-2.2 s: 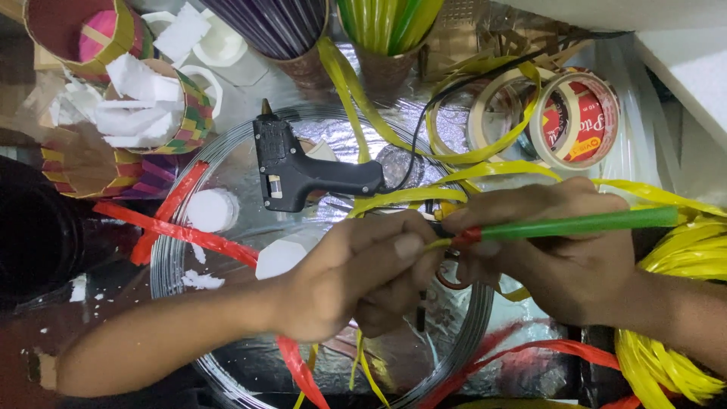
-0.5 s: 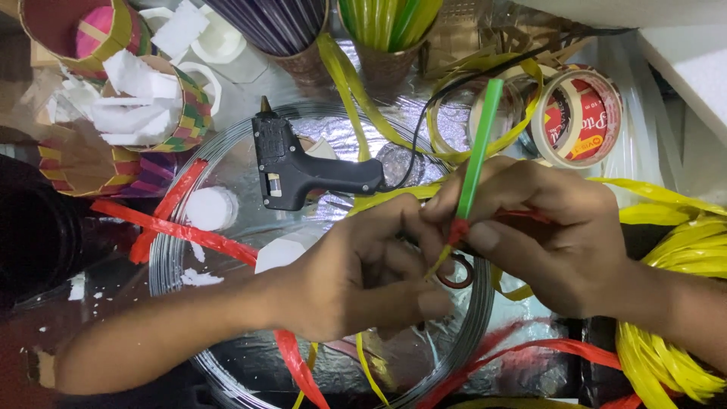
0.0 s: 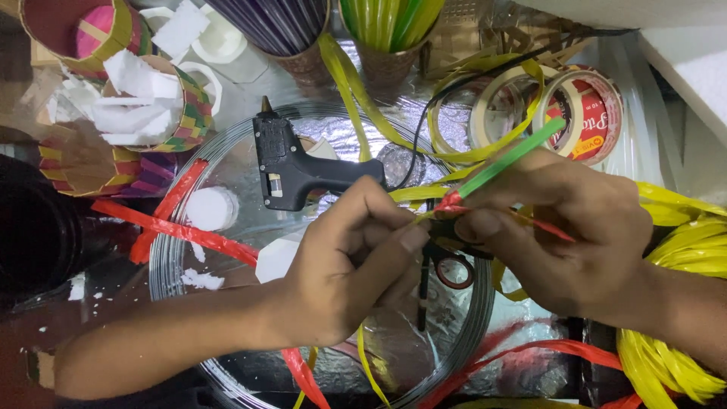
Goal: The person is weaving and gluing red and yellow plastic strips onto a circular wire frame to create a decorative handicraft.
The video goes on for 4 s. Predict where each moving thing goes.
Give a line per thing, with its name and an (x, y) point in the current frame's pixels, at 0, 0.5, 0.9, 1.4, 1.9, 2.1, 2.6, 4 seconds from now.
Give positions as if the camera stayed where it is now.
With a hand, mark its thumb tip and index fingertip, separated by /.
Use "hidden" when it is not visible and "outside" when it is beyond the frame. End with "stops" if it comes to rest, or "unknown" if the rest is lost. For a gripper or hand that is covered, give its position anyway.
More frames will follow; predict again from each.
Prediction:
green straw with red wrapped end: (505, 160) (518, 179) (538, 204) (511, 189) (504, 192) (507, 195) (482, 175) (503, 197)
thin yellow plastic strip: (423, 219) (422, 219) (426, 225) (364, 344) (364, 343) (365, 343) (356, 334) (355, 344)
left hand: (413, 233)/(399, 237) (413, 234)/(406, 228) (423, 235)/(427, 190) (427, 236)/(429, 209) (422, 252)/(425, 226) (422, 250)/(421, 221) (431, 224)/(433, 204) (421, 244)/(428, 216)
right hand: (476, 212)/(472, 208) (465, 238)/(459, 219) (471, 246)/(466, 224) (455, 240)/(449, 227) (462, 250)/(457, 241) (464, 244)/(458, 233) (463, 221)/(458, 216) (454, 228)/(446, 217)

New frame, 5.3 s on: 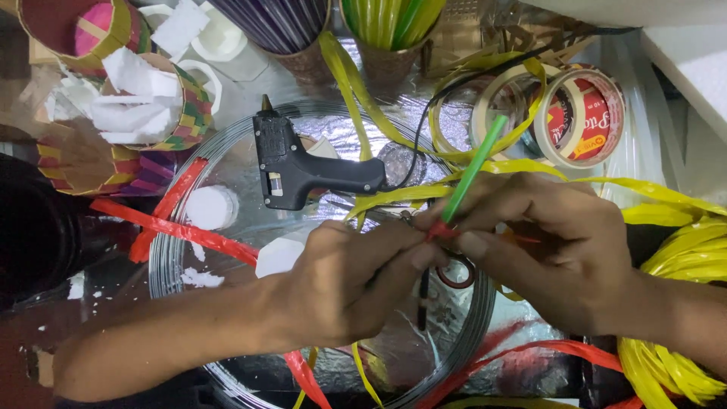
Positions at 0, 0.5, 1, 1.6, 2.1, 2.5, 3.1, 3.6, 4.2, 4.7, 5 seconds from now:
green straw with red wrapped end: (471, 173) (507, 205) (539, 169) (537, 161) (503, 165) (508, 179) (506, 186) (485, 159) (508, 177) (562, 204) (569, 196)
thin yellow plastic strip: (359, 364) (368, 381) (452, 252) (443, 214) (371, 347) (291, 357) (433, 252) (425, 232) (436, 252) (443, 255) (447, 257)
left hand: (423, 258)/(438, 256) (431, 271)/(445, 312) (447, 273)/(447, 253) (440, 236)/(452, 246) (420, 228)/(444, 233) (436, 255)/(447, 290) (448, 284)/(424, 232) (433, 247)/(423, 221) (433, 268)/(436, 236) (449, 309)/(445, 264) (435, 282)/(436, 257)
right hand: (467, 239)/(454, 235) (473, 261)/(468, 249) (495, 223)/(493, 219) (475, 210)/(480, 201) (457, 218)/(459, 203) (457, 236)/(456, 219) (458, 240)/(460, 223) (457, 217)/(453, 213) (463, 240)/(452, 220) (486, 258)/(463, 239) (482, 248)/(467, 219)

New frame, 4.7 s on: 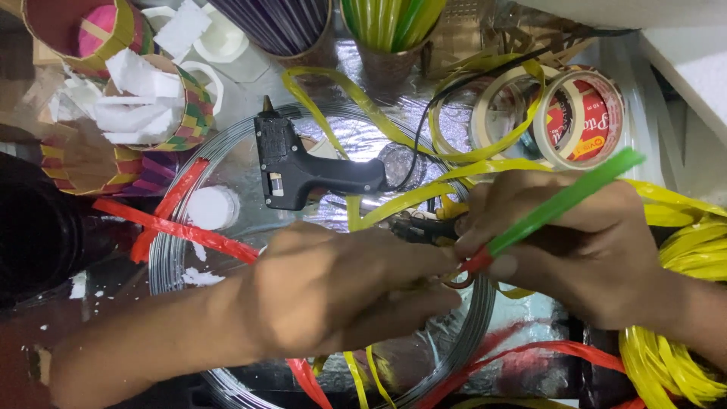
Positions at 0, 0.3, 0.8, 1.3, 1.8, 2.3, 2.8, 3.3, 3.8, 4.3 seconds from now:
green straw with red wrapped end: (559, 203) (565, 196) (523, 190) (463, 184) (444, 182) (411, 204) (395, 216) (391, 240) (393, 378) (318, 264)
thin yellow plastic strip: (441, 255) (445, 256) (451, 262) (402, 370) (451, 334) (419, 326) hidden hidden hidden (668, 73)
left hand: (446, 308)/(442, 263) (432, 281)/(433, 257) (457, 287)/(448, 292) (440, 250)/(447, 203) (428, 234)/(435, 210) (417, 225)/(429, 225) (430, 248)/(429, 224) (427, 269)/(437, 237) (372, 362)/(434, 334) (378, 259)/(408, 253)
right hand: (483, 257)/(461, 239) (479, 248)/(465, 219) (464, 251)/(459, 234) (431, 247)/(454, 234) (438, 236)/(444, 227) (438, 231)/(438, 241) (443, 237)/(439, 245) (451, 261)/(446, 259) unknown

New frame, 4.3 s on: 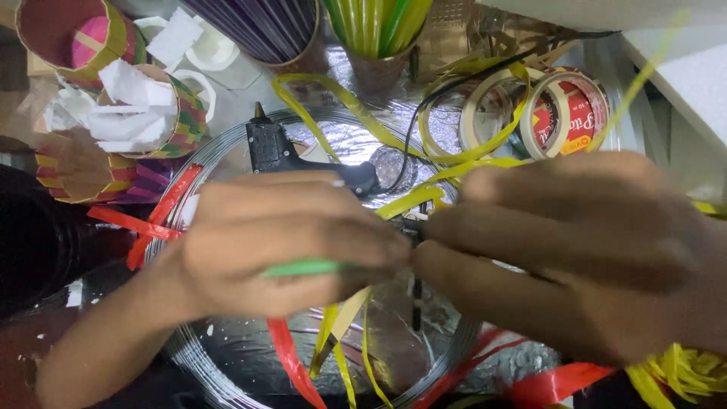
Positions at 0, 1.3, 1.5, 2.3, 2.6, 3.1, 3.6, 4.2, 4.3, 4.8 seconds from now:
thin yellow plastic strip: (636, 85) (599, 119) (650, 127) (618, 136) (619, 143) (610, 158) (603, 172) (636, 171) (633, 170) (631, 159)
left hand: (370, 263)/(399, 256) (402, 206)/(397, 220) (402, 201)/(398, 206) (415, 230)/(413, 220) (416, 224)/(416, 217) (424, 219)/(423, 207) (429, 224)/(412, 231) (417, 234)/(420, 230) (417, 233)/(420, 230) (415, 213)/(427, 212)

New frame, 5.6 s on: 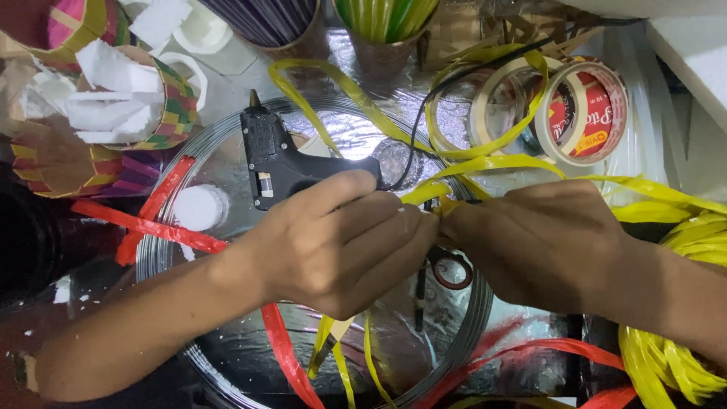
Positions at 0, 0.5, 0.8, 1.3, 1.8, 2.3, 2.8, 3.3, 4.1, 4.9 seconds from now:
green straw with red wrapped end: hidden hidden hidden (403, 226) (394, 226) (398, 235) (403, 245) (407, 254) hidden (362, 175)
thin yellow plastic strip: (530, 215) (466, 244) (466, 237) hidden hidden hidden hidden (636, 230) (680, 186) hidden
left hand: (427, 237)/(423, 225) (424, 236)/(426, 247) (431, 226)/(418, 232) (436, 234)/(429, 214) (423, 233)/(433, 223) (413, 204)/(424, 209) (431, 221)/(427, 218) (417, 264)/(414, 253) (414, 202)/(420, 209) (423, 186)/(431, 192)
right hand: (464, 218)/(455, 228) (481, 235)/(462, 201) (439, 244)/(437, 210) (455, 246)/(435, 232) (444, 267)/(434, 256) (469, 213)/(451, 211) (457, 221)/(446, 204) (480, 315)/(434, 267) (453, 235)/(451, 224) (465, 225)/(451, 204)

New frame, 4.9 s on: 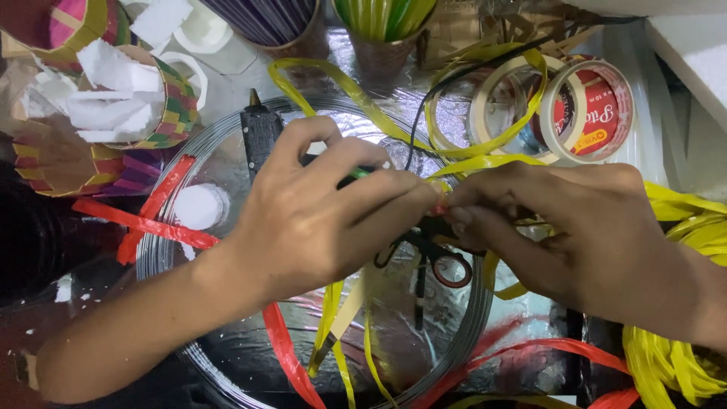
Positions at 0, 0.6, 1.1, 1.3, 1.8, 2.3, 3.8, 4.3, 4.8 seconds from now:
green straw with red wrapped end: (361, 174) (357, 170) (353, 166) (405, 167) (415, 172) (420, 163) hidden hidden hidden
thin yellow plastic strip: hidden hidden hidden hidden (479, 279) (461, 276) (236, 327) (373, 311) hidden
left hand: (423, 185)/(430, 191) (430, 205)/(421, 201) (440, 214)/(427, 197) (437, 282)/(399, 251) (436, 245)/(432, 229) (435, 244)/(432, 242) (410, 227)/(420, 226) (388, 236)/(387, 191) (375, 255)/(384, 237)
right hand: (464, 224)/(451, 203) (455, 233)/(451, 220) (462, 226)/(452, 214) (472, 217)/(471, 200) (464, 245)/(460, 224) (453, 245)/(457, 228) (432, 226)/(419, 199) (449, 227)/(441, 206) (429, 236)/(422, 218)

